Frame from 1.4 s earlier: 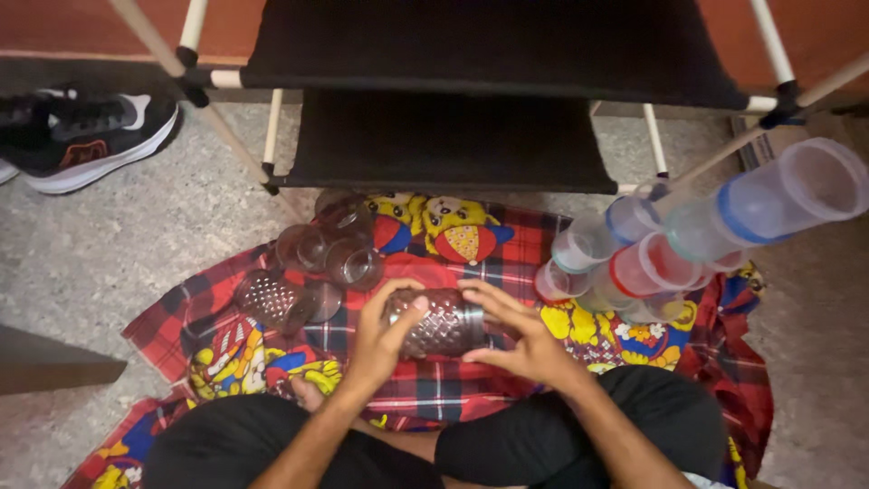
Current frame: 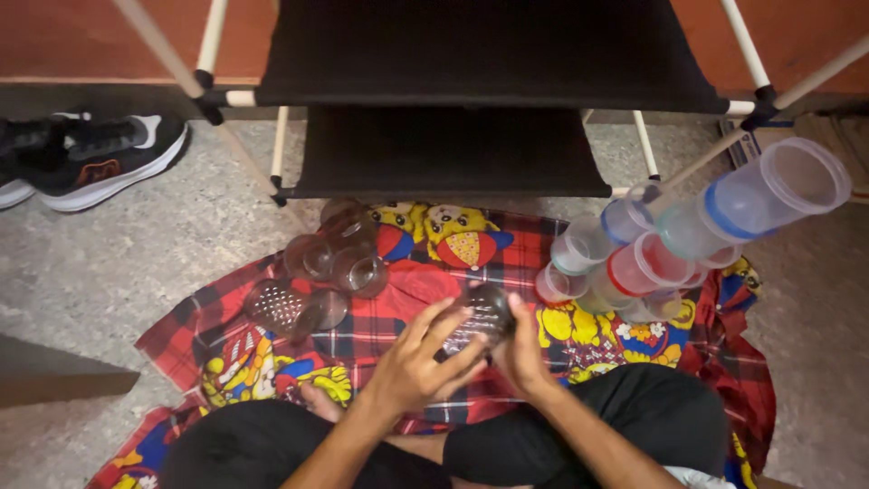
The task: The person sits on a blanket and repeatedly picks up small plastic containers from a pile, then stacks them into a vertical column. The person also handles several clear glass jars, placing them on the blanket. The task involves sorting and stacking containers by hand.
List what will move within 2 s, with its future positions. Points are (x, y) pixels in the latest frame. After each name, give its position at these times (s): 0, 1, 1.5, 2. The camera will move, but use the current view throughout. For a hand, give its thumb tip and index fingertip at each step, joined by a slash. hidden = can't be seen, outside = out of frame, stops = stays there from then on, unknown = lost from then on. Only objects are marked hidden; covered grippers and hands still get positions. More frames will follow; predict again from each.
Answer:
left hand: (475, 362)/(477, 327) (460, 340)/(449, 275) (370, 287)/(331, 246) (363, 288)/(342, 240)
right hand: (510, 301)/(477, 293) (548, 88)/(571, 63) (426, 275)/(434, 239) (377, 296)/(381, 254)

